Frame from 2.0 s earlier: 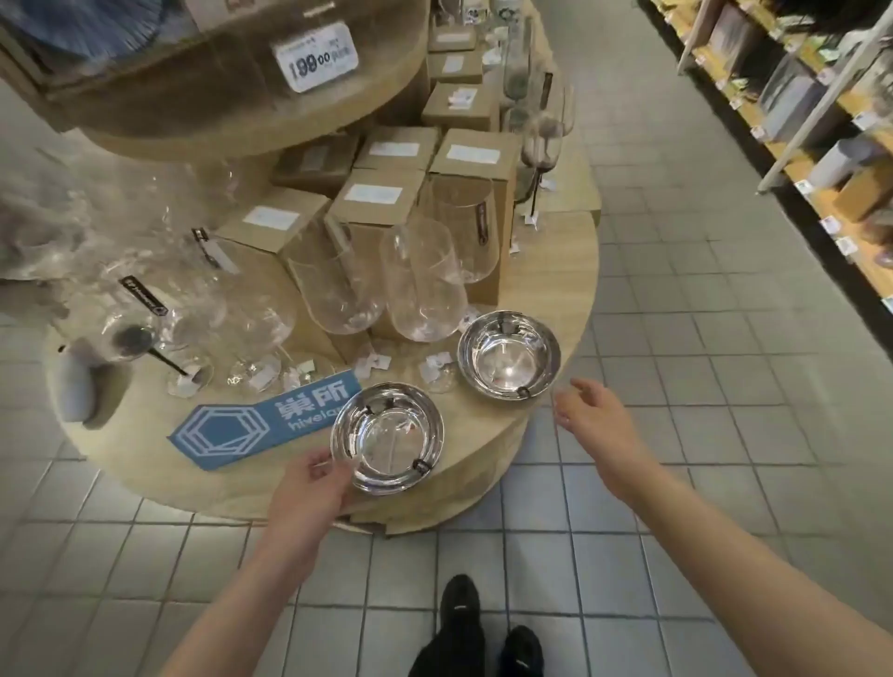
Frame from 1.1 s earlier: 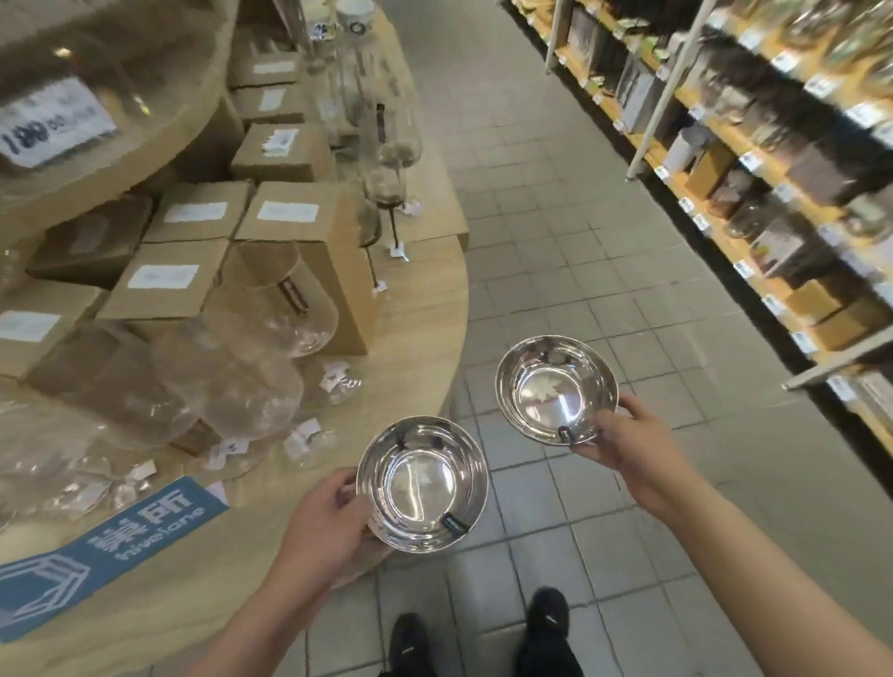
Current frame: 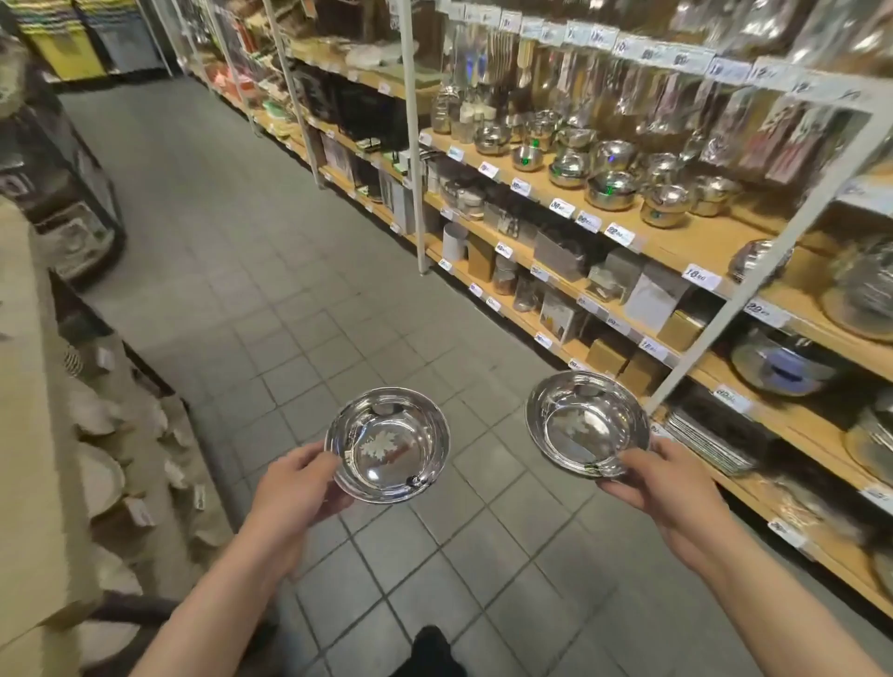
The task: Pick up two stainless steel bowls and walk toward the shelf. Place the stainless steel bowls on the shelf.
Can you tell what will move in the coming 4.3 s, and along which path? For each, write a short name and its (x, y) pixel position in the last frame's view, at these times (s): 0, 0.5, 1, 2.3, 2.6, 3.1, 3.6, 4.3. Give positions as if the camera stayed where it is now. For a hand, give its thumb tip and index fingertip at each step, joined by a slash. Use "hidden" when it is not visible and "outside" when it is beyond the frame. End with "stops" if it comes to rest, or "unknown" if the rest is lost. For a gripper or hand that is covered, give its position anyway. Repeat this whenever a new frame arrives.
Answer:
wide-rimmed steel bowl: (386, 444) (436, 273) (451, 194) (496, 160) (503, 155) (512, 150) (504, 155) (512, 153)
wide-rimmed steel bowl: (587, 423) (579, 275) (555, 193) (547, 148) (545, 148) (537, 150) (520, 144) (514, 149)
left hand: (340, 462)/(356, 453) (405, 278)/(415, 275) (426, 200)/(437, 193) (480, 157)/(483, 157) (488, 156)/(491, 152) (502, 154)/(503, 145) (491, 159)/(495, 161) (497, 153)/(497, 148)
right hand: (614, 459)/(613, 444) (594, 302)/(599, 294) (567, 212)/(570, 204) (552, 158)/(556, 159) (546, 159)/(550, 159) (538, 159)/(544, 159) (524, 154)/(528, 151) (526, 160)/(525, 160)

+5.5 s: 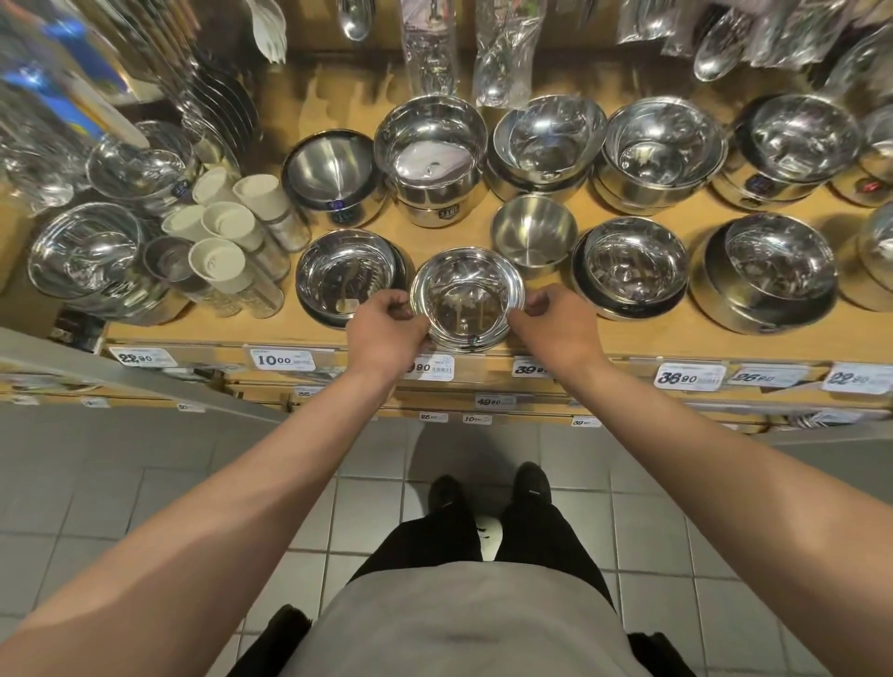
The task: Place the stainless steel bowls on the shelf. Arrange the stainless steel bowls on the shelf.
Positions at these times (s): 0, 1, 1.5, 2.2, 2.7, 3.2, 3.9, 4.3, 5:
wide-rimmed steel bowl: (467, 304) (468, 305) (465, 308) (481, 282) (483, 280) hidden hidden hidden hidden
wide-rimmed steel bowl: (467, 296) (467, 297) (464, 300) (481, 275) (484, 272) (490, 261) stops
small brushed steel bowl: (533, 232) (537, 213) (530, 203) (633, 225) (687, 274) (733, 291) (837, 315) (802, 316) (631, 275)
polished deep steel bowl: (633, 262) (633, 262) (633, 262) (633, 262) (633, 262) (633, 262) (641, 260) (626, 248) (508, 267)
wide-rimmed steel bowl: (629, 309) (629, 309) (629, 309) (629, 309) (629, 309) (629, 309) (650, 303) (658, 291) (564, 299)
left hand: (423, 323)/(413, 303) (410, 337)/(416, 331) (431, 342)/(418, 325) (460, 303)/(446, 297) (474, 304)/(451, 289) (512, 309)/(522, 292) (626, 287)/(607, 292) (598, 279)/(583, 282) (482, 290)/(459, 284)
right hand: (513, 310)/(520, 311) (538, 248)/(531, 281) (546, 251)/(544, 271) (639, 274)/(636, 280) (671, 322)/(676, 307) (710, 337)/(717, 322) (784, 363)/(784, 349) (762, 361)/(761, 344) (604, 309)/(606, 312)

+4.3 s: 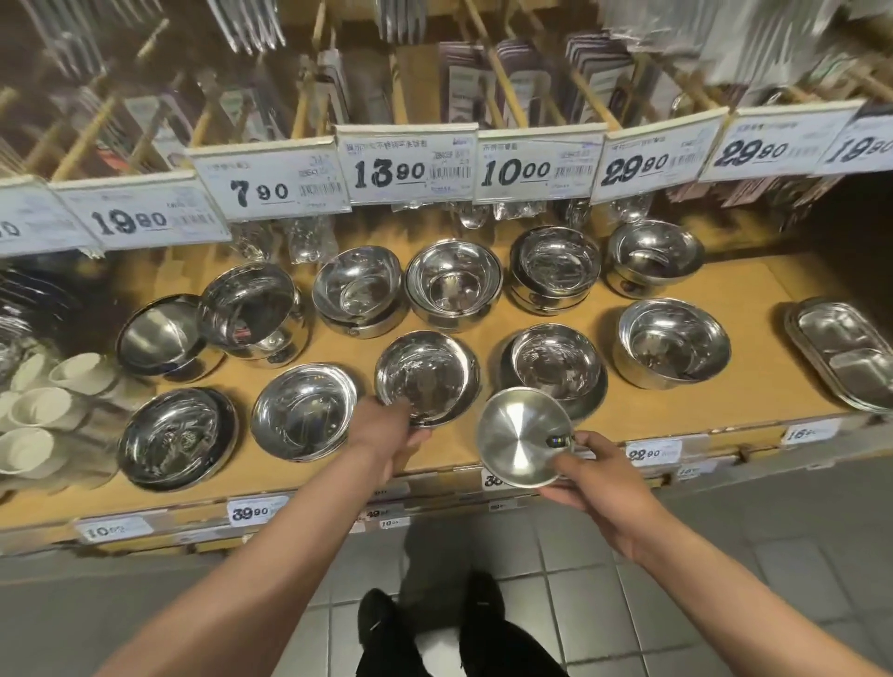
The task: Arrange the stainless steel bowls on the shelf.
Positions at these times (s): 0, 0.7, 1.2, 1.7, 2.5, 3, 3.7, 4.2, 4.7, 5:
small brushed steel bowl: (523, 437) (423, 405) (414, 400) (403, 394) stops
polished deep steel bowl: (424, 374) (298, 417) (371, 392) (340, 384) (229, 446) (148, 473) (194, 440) (391, 409) (470, 432) (493, 443)
wide-rimmed steel bowl: (449, 412) (334, 445) (400, 425) (428, 370) (406, 375) (316, 404) (304, 407) stops
left hand: (405, 404)/(403, 404) (282, 440)/(276, 430) (354, 419)/(353, 415) (330, 410)/(331, 394) (220, 486)/(223, 463) (149, 522)/(154, 496) (182, 478)/(187, 459) (365, 430)/(369, 415) (443, 458)/(443, 443) (467, 468)/(468, 454)
right hand: (546, 461)/(550, 442) (420, 428)/(428, 428) (423, 389)/(408, 404) (463, 382)/(451, 379) (444, 383)/(435, 385) (351, 410)/(351, 405) (341, 431)/(353, 434) (568, 431)/(564, 437) (571, 408)/(578, 398) (580, 407)/(583, 396)

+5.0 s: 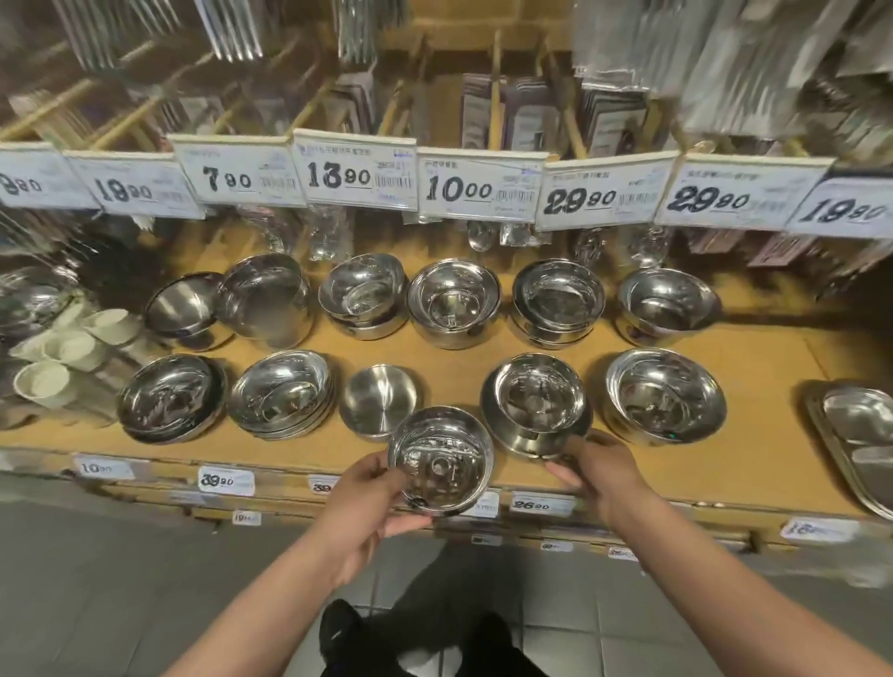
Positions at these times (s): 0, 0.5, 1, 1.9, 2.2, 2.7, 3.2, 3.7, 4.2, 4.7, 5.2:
polished deep steel bowl: (441, 459) (463, 436) (466, 407) stops
large steel bowl with smaller bowl nested inside: (536, 405) (573, 408) (608, 400) (623, 401) (623, 401) (623, 401) (623, 401) (623, 401) (623, 401) hidden hidden
left hand: (414, 480)/(420, 467) (438, 452)/(442, 444) (459, 429)/(450, 424) (238, 408)/(239, 415) (252, 404)/(230, 400) (238, 383)/(228, 373) (249, 401)/(241, 375) (252, 405)/(241, 405) (236, 374)/(236, 364) (245, 387)/(250, 372) (238, 410)/(234, 403)
right hand: (552, 445)/(559, 435) (596, 451)/(596, 443) (598, 446)/(593, 461) (482, 409)/(526, 419) (323, 386)/(346, 375) (317, 401)/(329, 383) (317, 408)/(335, 394) (322, 383)/(336, 370) (310, 388)/(333, 381) (312, 398)/(336, 402) (308, 404)/(315, 413)

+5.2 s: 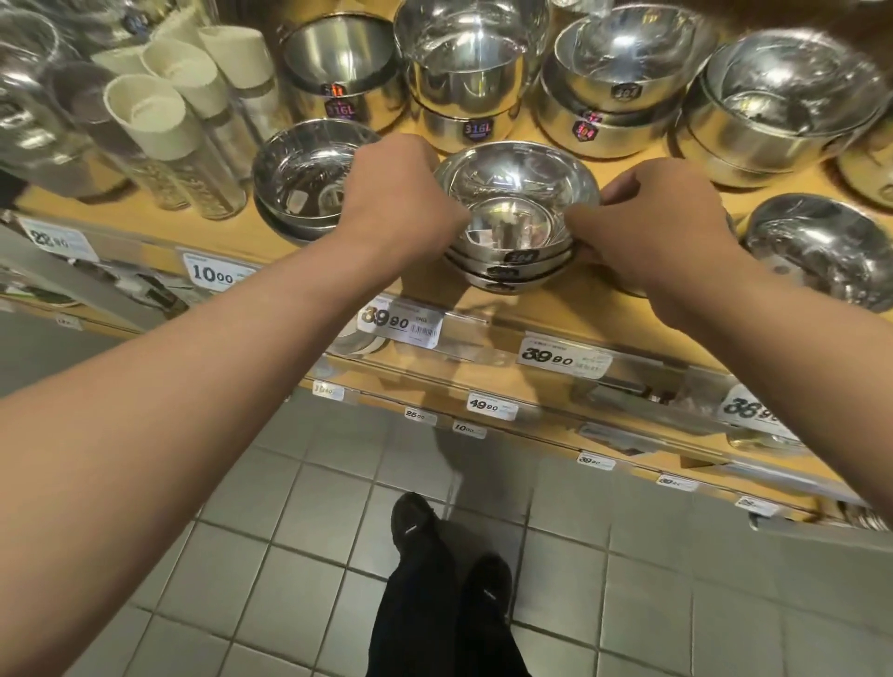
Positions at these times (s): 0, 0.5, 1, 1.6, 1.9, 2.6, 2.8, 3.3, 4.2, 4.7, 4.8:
wide-rimmed steel bowl: (505, 283) (509, 278) (501, 273) (507, 265) (507, 265) (507, 265) (507, 265) (507, 265) hidden hidden hidden
wide-rimmed steel bowl: (513, 205) (515, 204) (507, 196) (511, 190) stops
polished deep steel bowl: (311, 173) (311, 173) (311, 173) (311, 173) (311, 173) (311, 173) (311, 173) (311, 173) (331, 173) (321, 139) (338, 113)
left hand: (445, 209)/(442, 194) (458, 199)/(437, 172) (444, 185)/(441, 150) (444, 161)/(440, 120) (440, 173)/(441, 138) (449, 179)/(447, 148) (448, 180)/(438, 146) (428, 176)/(416, 159) (288, 192)/(263, 175) (280, 155)/(264, 152) (290, 124)/(289, 118)
right hand: (569, 212)/(586, 227) (571, 207)/(589, 209) (562, 206)/(581, 209) (555, 203)/(587, 200) (544, 198)/(578, 199) (549, 198)/(591, 162) (554, 202)/(579, 176) (577, 192)/(592, 164) (451, 187)/(444, 181) (474, 171)/(457, 161) (484, 144)/(477, 151)

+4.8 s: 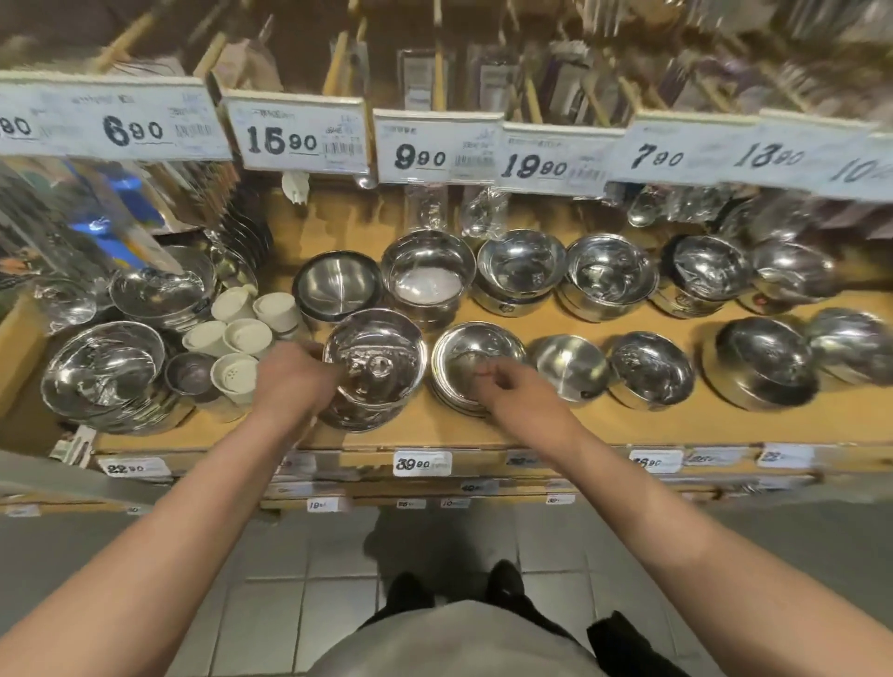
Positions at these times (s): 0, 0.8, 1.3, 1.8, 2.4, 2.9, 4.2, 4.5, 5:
polished deep steel bowl: (374, 357) (686, 351) (661, 356) (685, 351) stops
shallow wide steel bowl: (360, 417) (360, 417) (360, 417) (360, 417) (360, 417) (360, 417) (360, 417) (360, 417) (358, 385)
left hand: (347, 372)/(343, 366) (641, 340)/(641, 326) (627, 342)/(622, 335) (656, 340)/(652, 326) (654, 346)/(651, 343) (647, 343)/(652, 336) (467, 396)/(468, 391) (363, 418)/(370, 417) (338, 416)/(335, 421)
right hand: (475, 377)/(469, 376) (717, 362)/(716, 355) (690, 360)/(689, 365) (714, 359)/(706, 359) (714, 351)/(701, 345) (718, 350)/(713, 356) (689, 380)/(686, 377) (586, 391)/(576, 391) (533, 414)/(524, 423)

